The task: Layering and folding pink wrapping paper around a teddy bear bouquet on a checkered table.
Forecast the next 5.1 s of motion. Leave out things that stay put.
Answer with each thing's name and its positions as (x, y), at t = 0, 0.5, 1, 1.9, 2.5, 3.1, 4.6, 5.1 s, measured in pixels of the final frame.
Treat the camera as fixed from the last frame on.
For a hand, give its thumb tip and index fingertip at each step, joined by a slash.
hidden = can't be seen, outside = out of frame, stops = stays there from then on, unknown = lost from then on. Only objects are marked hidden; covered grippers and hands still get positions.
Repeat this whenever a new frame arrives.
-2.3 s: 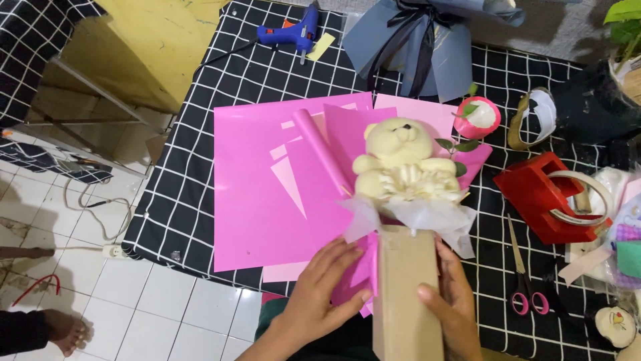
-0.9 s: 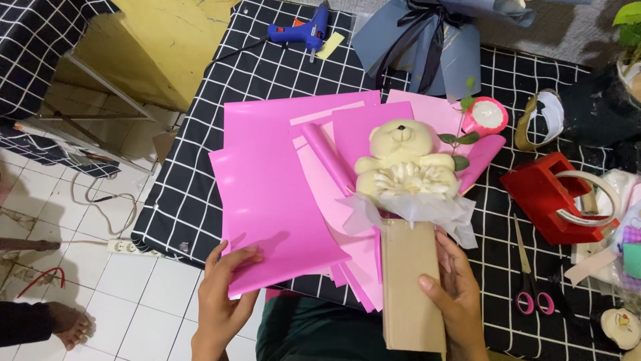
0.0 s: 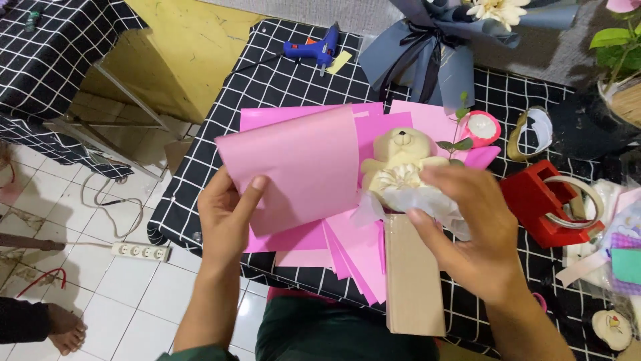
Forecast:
two-tone pink wrapping sheet: (293, 170) (293, 198) (305, 207) (312, 191) (291, 194) (291, 197) stops
left hand: (261, 185)/(258, 160) (259, 226)/(270, 218) (239, 192)/(250, 179) (255, 161)/(260, 131) (232, 133)/(241, 111) (243, 137)/(251, 130) (284, 174)/(255, 139) (281, 201)/(259, 146)
right hand: (413, 218)/(425, 177) (331, 268)/(321, 254) (327, 292)/(325, 279) (323, 262)/(314, 239) (317, 268)/(304, 251) (320, 271)/(313, 248) (317, 278)/(312, 251) (316, 281)/(313, 253)

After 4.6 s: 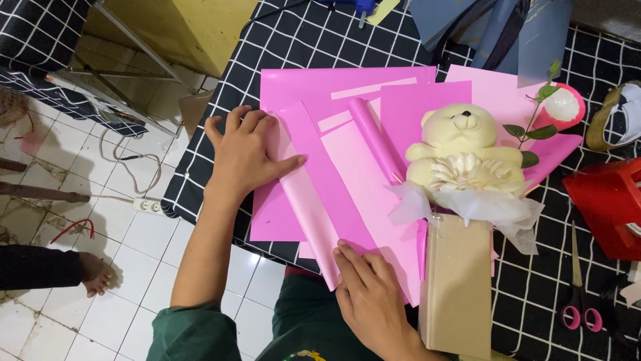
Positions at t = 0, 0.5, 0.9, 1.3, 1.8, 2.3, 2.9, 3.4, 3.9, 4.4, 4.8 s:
two-tone pink wrapping sheet: (316, 193) (316, 193) (318, 193) (314, 194) (307, 197) stops
left hand: (306, 163)/(273, 119) (302, 193)/(277, 127) (305, 193)/(277, 124) (300, 195)/(268, 125) (301, 200)/(267, 135) (301, 202)/(265, 138) (301, 200)/(263, 138) stops
right hand: (342, 284)/(337, 254) (340, 287)/(337, 257) (341, 290)/(338, 258) (467, 316)/(472, 303) outside outside outside outside outside outside outside

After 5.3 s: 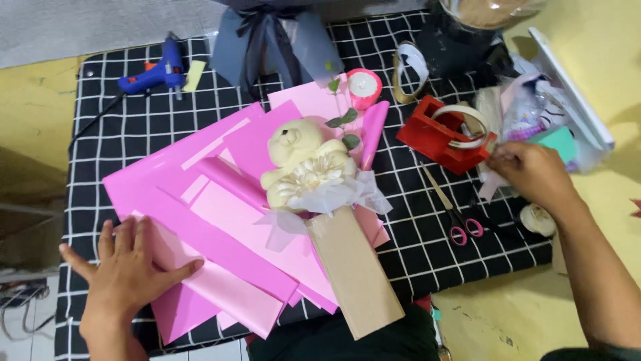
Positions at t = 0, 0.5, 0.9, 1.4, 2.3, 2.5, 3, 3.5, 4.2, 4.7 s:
two-tone pink wrapping sheet: (208, 260) (218, 248) (218, 246) (215, 245) (216, 243) (214, 244) (214, 243) (200, 251) stops
left hand: (200, 264)/(140, 225) (200, 253)/(148, 210) (202, 252)/(148, 208) (206, 252)/(149, 207) (207, 251)/(148, 207) (207, 250)/(148, 206) (203, 249)/(145, 206) (118, 213)/(128, 206) (117, 200)/(124, 206) (112, 199)/(121, 202)
right hand: (494, 166)/(495, 163) (443, 187)/(440, 162) (198, 252)/(163, 202) (197, 240)/(188, 208) (213, 235)/(197, 220) (218, 234)/(195, 236) (233, 243)/(205, 234) (211, 245)/(191, 242) (259, 313)/(241, 301) (251, 307)/(243, 305)

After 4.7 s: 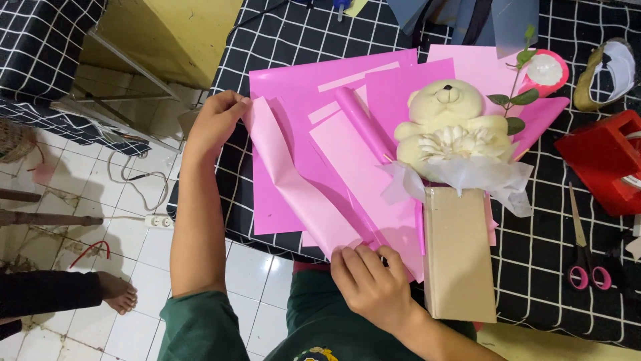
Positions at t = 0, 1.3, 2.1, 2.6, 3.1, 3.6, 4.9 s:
teddy bear bouquet with cardboard base: (455, 170) (455, 170) (446, 176) (437, 191) (280, 115) (264, 84) (259, 81)
two-tone pink wrapping sheet: (302, 178) (301, 173) (301, 173) (301, 173) (301, 173) (301, 173) (342, 217)
left hand: (243, 103)/(249, 109) (240, 121)/(236, 108) (405, 295)/(405, 287) (418, 313)/(389, 249) (264, 245)/(251, 183) (192, 157)/(212, 118) (184, 142)/(207, 115)
right hand: (343, 255)/(339, 250) (470, 320)/(473, 337) (459, 305)/(484, 254) (426, 335)/(461, 291) (425, 282)/(437, 243) (464, 256)/(471, 235) (377, 289)/(379, 286)

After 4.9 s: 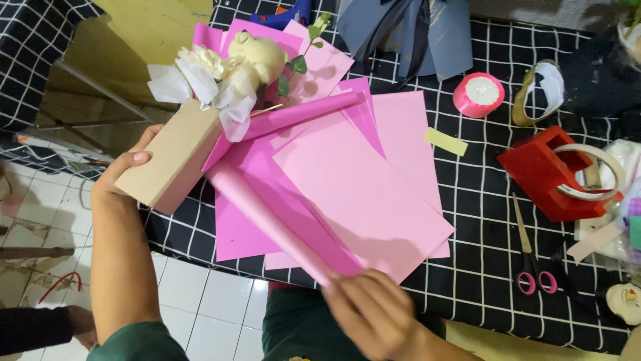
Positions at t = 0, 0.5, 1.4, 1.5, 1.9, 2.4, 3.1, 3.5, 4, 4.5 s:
two-tone pink wrapping sheet: (285, 221) (472, 176) (418, 184) (418, 185) (442, 186) (442, 186) (442, 186) (411, 184) (371, 184) (358, 178)
two-tone pink wrapping sheet: (363, 196) (363, 196) (348, 226) (350, 229) (302, 263) (364, 214) (533, 223) (462, 197) (435, 214) (433, 209)
left hand: (142, 157)/(169, 131) (158, 165)/(168, 143) (368, 304)/(376, 293) (354, 305)/(361, 295) (267, 309)/(268, 299) (337, 195)/(337, 163) (392, 217)/(390, 193) (399, 245)/(400, 214) (386, 254)/(378, 206) (412, 252)/(420, 200)
right hand: (327, 290)/(327, 287) (510, 300)/(502, 295) (403, 253)/(416, 225) (402, 252)/(415, 225) (417, 255)/(429, 229) (421, 236)/(422, 208) (625, 304)/(639, 305) (488, 281)/(493, 280) (474, 287)/(512, 260) (468, 284)/(505, 262)

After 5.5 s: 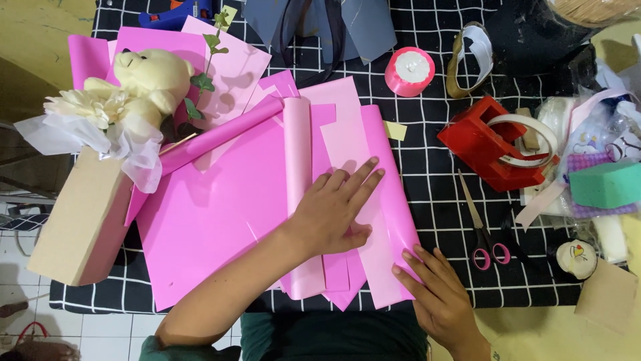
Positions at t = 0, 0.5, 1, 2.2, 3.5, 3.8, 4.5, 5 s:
two-tone pink wrapping sheet: (379, 206) (378, 207) (403, 200) (397, 199) (379, 200) stops
left hand: (366, 234)/(377, 170) (366, 231)/(372, 165) (368, 217)/(375, 171) (372, 226)/(364, 170) (371, 228)/(366, 160) (369, 227)/(371, 166) (371, 221)/(366, 161) (373, 219)/(367, 158)
right hand: (414, 290)/(395, 268) (418, 288)/(405, 265) (454, 268)/(488, 243) (427, 265)/(491, 243) (413, 284)/(400, 269) (412, 287)/(397, 271) (397, 288)/(403, 255) (395, 268)/(401, 235)

